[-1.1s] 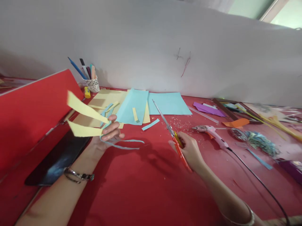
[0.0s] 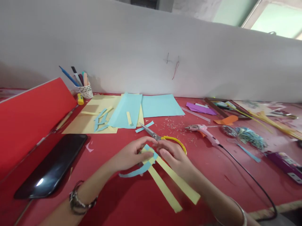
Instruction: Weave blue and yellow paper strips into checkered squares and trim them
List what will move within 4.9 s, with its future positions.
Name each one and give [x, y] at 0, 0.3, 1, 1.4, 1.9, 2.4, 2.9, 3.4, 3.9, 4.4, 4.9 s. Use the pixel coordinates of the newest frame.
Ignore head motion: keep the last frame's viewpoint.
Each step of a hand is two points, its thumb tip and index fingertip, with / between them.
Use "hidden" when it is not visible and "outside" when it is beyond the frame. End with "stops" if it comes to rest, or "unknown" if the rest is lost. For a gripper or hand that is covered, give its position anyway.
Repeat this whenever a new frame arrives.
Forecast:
blue and yellow woven paper square with long tails: [149, 156] [151, 156] [171, 136] [169, 168] [165, 167] [166, 167] [162, 139] [159, 141] stops
small trimmed blue and yellow woven paper fish: [100, 124] [100, 124] [100, 124] [100, 124] [100, 124] [100, 124] [100, 124] [100, 124] [100, 124] [103, 120] [93, 125]
short blue paper strip: [144, 127] [144, 127] [144, 127] [145, 127] [126, 146] [127, 111] [120, 112] [117, 105] [95, 113] stops
short yellow paper strip: [129, 118] [129, 118] [129, 118] [129, 118] [129, 118] [129, 118] [130, 114] [113, 107] [100, 112] stops
left hand: [156, 153]/[157, 146] [155, 149]/[158, 139] [126, 159]/[121, 168] [140, 132]/[139, 130] [112, 149]/[109, 151] [125, 119]/[125, 114] [129, 123]/[126, 120] [109, 111]/[110, 112] [99, 122]/[105, 118] [106, 123]/[108, 116] [88, 121]/[90, 120]
right hand: [158, 148]/[153, 149] [153, 158]/[156, 160] [175, 137]/[177, 143] [174, 167]/[168, 165] [171, 164]/[167, 162] [171, 165]/[166, 162] [166, 141]/[166, 145] [164, 143]/[165, 147] stops

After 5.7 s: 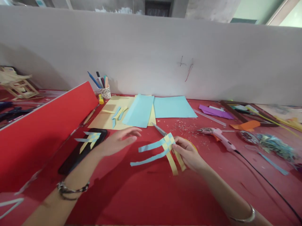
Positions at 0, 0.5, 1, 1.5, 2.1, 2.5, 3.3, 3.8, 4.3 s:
blue and yellow woven paper square with long tails: [168, 143] [169, 136] [159, 139] [151, 132] [144, 129] [138, 124] [125, 119] [130, 120] [130, 120]
scissors with red and yellow handles: [164, 134] [164, 134] [164, 134] [171, 139] [181, 133] [177, 136] [170, 149] stops
left hand: [134, 135]/[138, 132] [139, 130]/[146, 131] [157, 142]/[156, 148] [148, 137]/[146, 142] [142, 133]/[140, 137] [136, 129]/[134, 140] [122, 123]/[126, 135] [130, 126]/[126, 141] [128, 126]/[131, 137]
right hand: [171, 144]/[172, 147] [170, 141]/[169, 143] [164, 149]/[164, 151] [178, 151]/[177, 144] [175, 140]/[184, 142] [171, 146]/[175, 144] [170, 159]/[176, 156] [168, 161]/[179, 157] [170, 161]/[180, 157]

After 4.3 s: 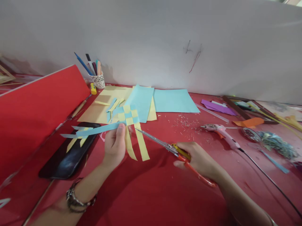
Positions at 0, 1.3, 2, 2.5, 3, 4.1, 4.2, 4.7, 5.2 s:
blue and yellow woven paper square with long tails: [129, 116] [131, 110] [135, 111] [136, 111] [137, 111] [137, 112] [134, 111] [151, 121] [173, 138]
scissors with red and yellow handles: [173, 149] [173, 144] [171, 149] [172, 149] [171, 150] [172, 150] [170, 150] [181, 136] [198, 130]
left hand: [127, 122]/[130, 135] [122, 112]/[121, 124] [126, 115]/[123, 124] [129, 118]/[129, 124] [127, 118]/[130, 121] [128, 118]/[128, 125] [126, 116]/[127, 121] [138, 133]/[146, 131] [153, 151]/[175, 146]
right hand: [174, 163]/[186, 158] [172, 161]/[178, 153] [169, 165]/[181, 156] [171, 162]/[182, 157] [171, 161]/[183, 157] [170, 161]/[186, 159] [169, 160]/[185, 158] [177, 145]/[183, 150] [174, 145]/[183, 144]

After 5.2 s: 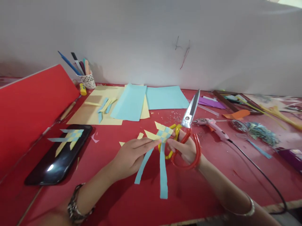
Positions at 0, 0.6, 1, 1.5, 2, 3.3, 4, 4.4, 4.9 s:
blue and yellow woven paper square with long tails: [163, 134] [157, 141] [138, 124] [121, 113] stops
scissors with red and yellow handles: [186, 124] [187, 125] [180, 125] [169, 137] [167, 141] stops
left hand: [145, 148]/[165, 141] [155, 149]/[151, 154] [137, 130]/[134, 137] [122, 120]/[119, 125] [122, 121]/[119, 127] [121, 121]/[121, 123] stops
right hand: [165, 140]/[174, 139] [162, 143]/[173, 143] [174, 140]/[175, 142] [162, 148]/[179, 145] [165, 152]/[178, 148] [166, 152]/[178, 148] [163, 149]/[175, 146] [163, 150]/[178, 148] [164, 151]/[179, 149]

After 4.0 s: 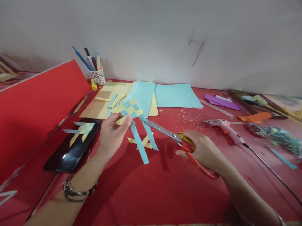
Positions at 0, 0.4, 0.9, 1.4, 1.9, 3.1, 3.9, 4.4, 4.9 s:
blue and yellow woven paper square with long tails: [133, 109] [133, 109] [133, 109] [133, 109] [133, 110] [129, 105] [132, 105] [135, 108] [140, 110]
left hand: [130, 117]/[130, 120] [131, 117]/[130, 121] [131, 117]/[130, 120] [131, 117]/[131, 120] [131, 117]/[131, 121] [125, 115]/[124, 121] [127, 116]/[129, 123] [134, 117]/[133, 118] [138, 121]/[135, 120]
right hand: [172, 149]/[185, 146] [173, 150]/[189, 149] [174, 150]/[190, 150] [174, 151]/[190, 150] [174, 150]/[192, 150] [172, 153]/[180, 146] [176, 153]/[188, 148] stops

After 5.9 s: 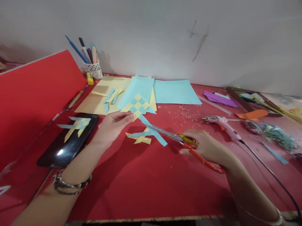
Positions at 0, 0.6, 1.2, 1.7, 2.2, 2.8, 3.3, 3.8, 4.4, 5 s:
blue and yellow woven paper square with long tails: [138, 105] [139, 106] [131, 102] [129, 101] [142, 108] [168, 133] [170, 136] [164, 141] [75, 125] hidden
scissors with red and yellow handles: [178, 139] [178, 139] [179, 136] [177, 133] [175, 132] stops
left hand: [135, 117]/[132, 116] [134, 116]/[133, 116] [130, 112]/[129, 113] [129, 113]/[128, 112] [138, 118]/[135, 118] [155, 144]/[155, 146] [155, 139]/[156, 129] [159, 138]/[155, 148] [71, 126]/[64, 130] [112, 131]/[109, 120]
right hand: [176, 149]/[191, 147] [177, 149]/[190, 148] [177, 145]/[194, 144] [175, 139]/[187, 142] [175, 139]/[181, 138] [175, 138]/[172, 127] [173, 137]/[172, 128] [169, 138]/[168, 140] [172, 138]/[167, 141] [171, 139]/[166, 141]

